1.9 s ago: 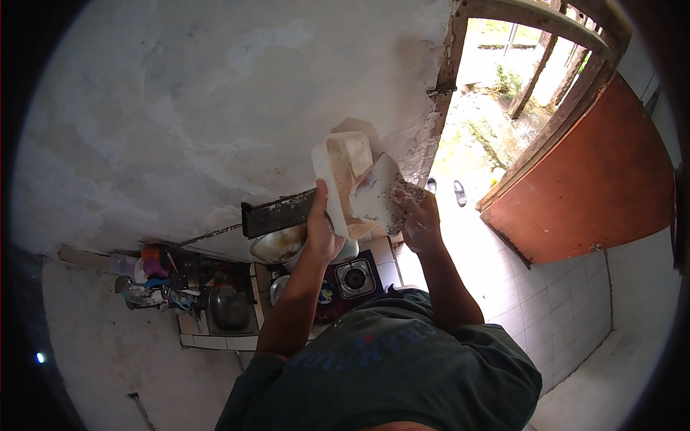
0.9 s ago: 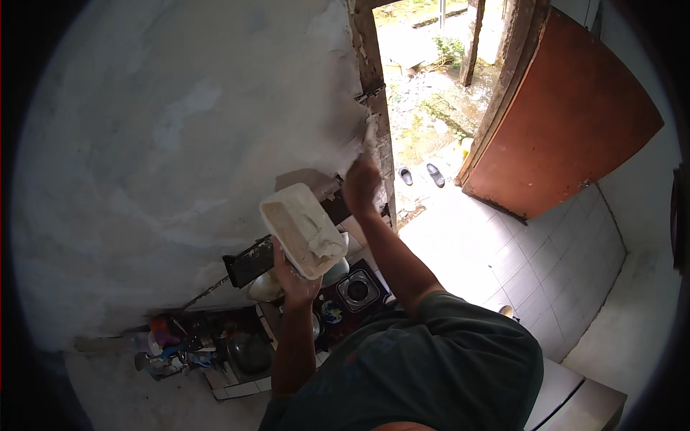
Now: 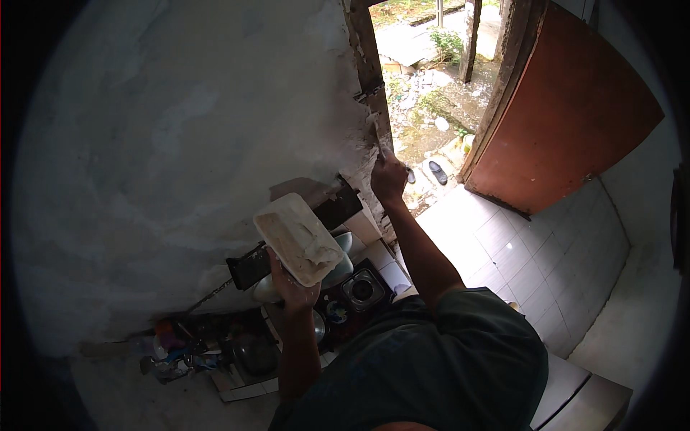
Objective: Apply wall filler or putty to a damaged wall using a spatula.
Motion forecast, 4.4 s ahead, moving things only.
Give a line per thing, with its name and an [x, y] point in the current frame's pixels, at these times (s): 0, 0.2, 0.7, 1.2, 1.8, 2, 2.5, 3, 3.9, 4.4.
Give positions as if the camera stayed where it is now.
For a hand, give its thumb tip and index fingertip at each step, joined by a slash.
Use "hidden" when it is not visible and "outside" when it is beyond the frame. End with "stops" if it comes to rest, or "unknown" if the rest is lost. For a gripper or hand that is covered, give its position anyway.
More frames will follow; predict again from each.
white plastic tub of putty: [299, 239] [298, 240] [296, 228] [290, 241] [289, 251] [286, 247] [286, 247] [279, 255] [286, 252] [270, 267]
wide putty spatula: [377, 140] [376, 135] [383, 163] [350, 160] [375, 150] [354, 145] [386, 171] [360, 154] [337, 200] [321, 161]
left hand: [271, 251]/[288, 228] [270, 251]/[287, 228] [267, 242]/[285, 216] [271, 257]/[280, 233] [266, 266]/[276, 241] [260, 261]/[277, 236] [259, 261]/[275, 236] [253, 269]/[268, 244] [260, 268]/[277, 242] [248, 284]/[261, 258]
right hand: [381, 156]/[381, 152] [374, 155]/[376, 145] [378, 179]/[377, 173] [354, 176]/[354, 161] [371, 164]/[372, 159] [353, 160]/[353, 147] [388, 181]/[389, 179] [358, 158]/[355, 157] [343, 197]/[342, 197] [329, 153]/[325, 150]

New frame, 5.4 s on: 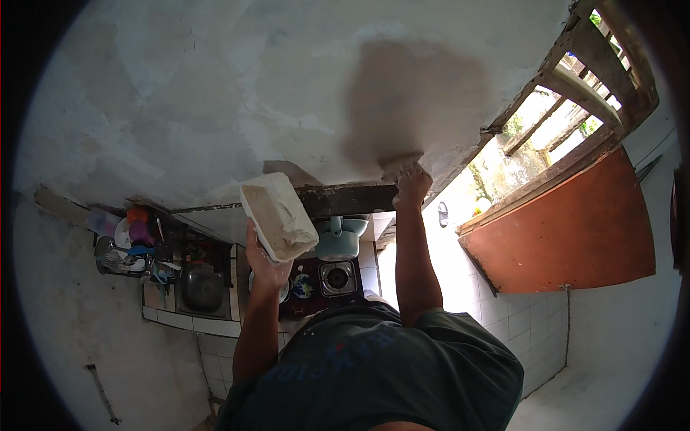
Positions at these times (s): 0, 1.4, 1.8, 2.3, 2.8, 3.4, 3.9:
white plastic tub of putty: [279, 217] [270, 206] [261, 212] [239, 225] [219, 238] [236, 228] [221, 239]
wide putty spatula: [401, 166] [399, 189] [391, 183] [351, 161] [374, 183] [388, 191] [371, 182]
left hand: [250, 223]/[271, 204] [239, 210]/[262, 192] [231, 219]/[253, 199] unknown
right hand: [401, 168]/[402, 159] [410, 183]/[404, 182] [395, 181]/[395, 173] [367, 170]/[374, 156] [380, 174]/[379, 170] [393, 183]/[391, 181] [373, 179]/[374, 172]

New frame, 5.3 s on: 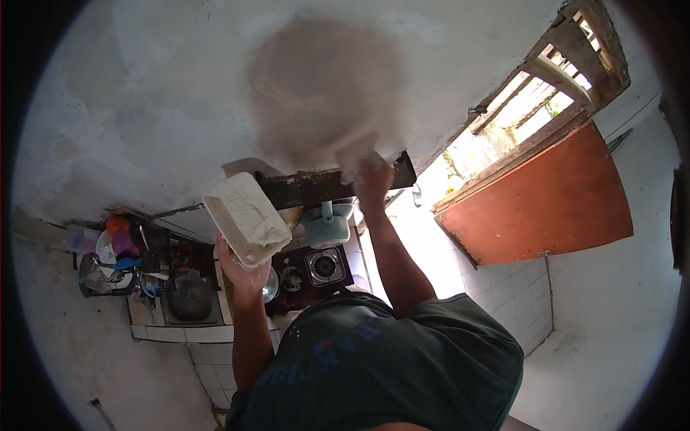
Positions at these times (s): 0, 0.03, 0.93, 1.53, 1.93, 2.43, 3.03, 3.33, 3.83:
white plastic tub of putty: [247, 219] [250, 218] [226, 235] [211, 245] stops
wide putty spatula: [357, 152] [370, 156] [343, 152] [334, 161] [301, 134] [352, 161] [308, 165] [348, 137] [322, 172]
right hand: [366, 158]/[364, 161] [377, 159]/[374, 165] [335, 162]/[336, 158] [330, 169]/[338, 158] [286, 150]/[297, 139] [346, 165]/[349, 158] [294, 167]/[302, 157] [335, 141]/[346, 133] [311, 174]/[316, 167]

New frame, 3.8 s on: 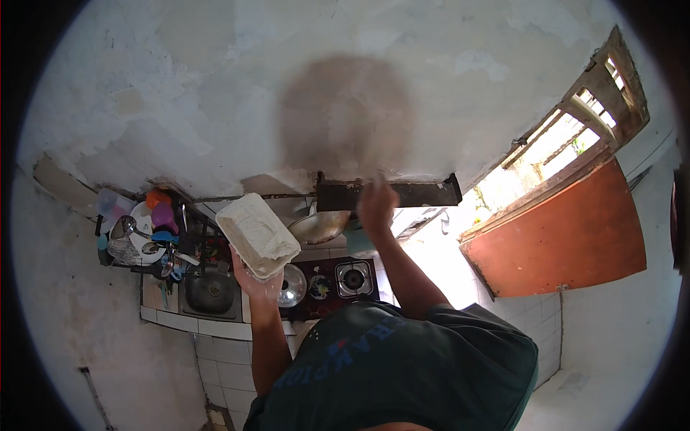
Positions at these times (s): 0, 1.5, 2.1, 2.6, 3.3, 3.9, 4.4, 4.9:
white plastic tub of putty: [258, 236] [287, 206] [288, 206] [285, 203] [290, 198] [319, 207] [305, 208] [265, 212]
wide putty spatula: [378, 181] [343, 184] [334, 213] [334, 195] [357, 200] [355, 163] [345, 182] [358, 140]
left hand: [232, 246]/[246, 223] [256, 217]/[280, 194] [262, 216]/[281, 194] [252, 222]/[272, 192] [265, 218]/[282, 190] [288, 218]/[310, 195] [274, 221]/[298, 198] [236, 221]/[257, 202]
right hand: [369, 182]/[373, 177] [358, 204]/[354, 196] [345, 224]/[330, 207] [353, 213]/[342, 202] [375, 211]/[367, 205] [377, 175]/[367, 163] [376, 187]/[352, 182] [365, 123]/[356, 122]

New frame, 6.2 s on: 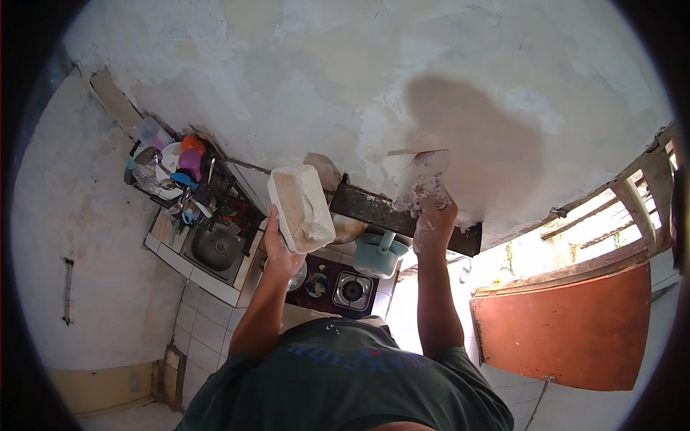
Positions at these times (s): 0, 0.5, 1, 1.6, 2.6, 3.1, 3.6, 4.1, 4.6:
white plastic tub of putty: [302, 208] [270, 204] [235, 197] [239, 197] [239, 202] [238, 189] [224, 199] [210, 209] [210, 202]
wide putty spatula: [417, 175] [361, 137] [324, 166] [307, 163] [421, 139] [318, 170] [344, 150] [403, 192] [307, 162]
left hand: [272, 208]/[297, 195] [240, 208]/[264, 193] [206, 202]/[228, 188] [211, 199]/[233, 187] [212, 206]/[232, 192] [208, 193]/[231, 179] unknown
right hand: [423, 190]/[421, 182] [350, 165]/[350, 141] [317, 190]/[320, 179] [305, 179]/[304, 164] [405, 144]/[416, 130] [316, 187]/[313, 177] [330, 170]/[332, 162] [384, 197]/[394, 191] [302, 178]/[305, 166]

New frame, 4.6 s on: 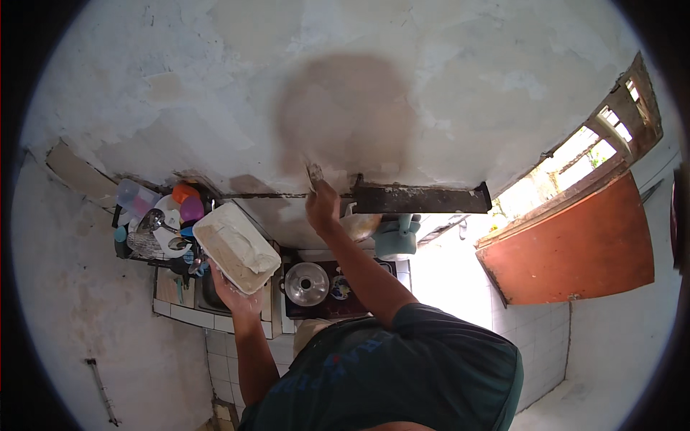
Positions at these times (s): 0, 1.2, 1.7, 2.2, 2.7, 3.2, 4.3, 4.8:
white plastic tub of putty: [236, 248] [237, 253] [248, 244] [292, 225] [298, 223] [294, 222] [326, 223] [326, 218]
wide putty spatula: [314, 176] [376, 158] [318, 192] [352, 195] [341, 234] [362, 207] [358, 212] [349, 206]
left hand: [211, 262]/[224, 239] [211, 268]/[225, 244] [219, 261]/[235, 238] [263, 237]/[284, 214] [270, 233]/[291, 212] [260, 236]/[283, 210] [288, 229]/[312, 213] [294, 219]/[318, 207]
right hand: [313, 193]/[313, 180] [368, 175]/[368, 172] [332, 204]/[327, 190] [371, 217]/[366, 200] [350, 246]/[344, 232] [373, 224]/[370, 213] [368, 215]/[364, 203] [348, 216]/[345, 207]

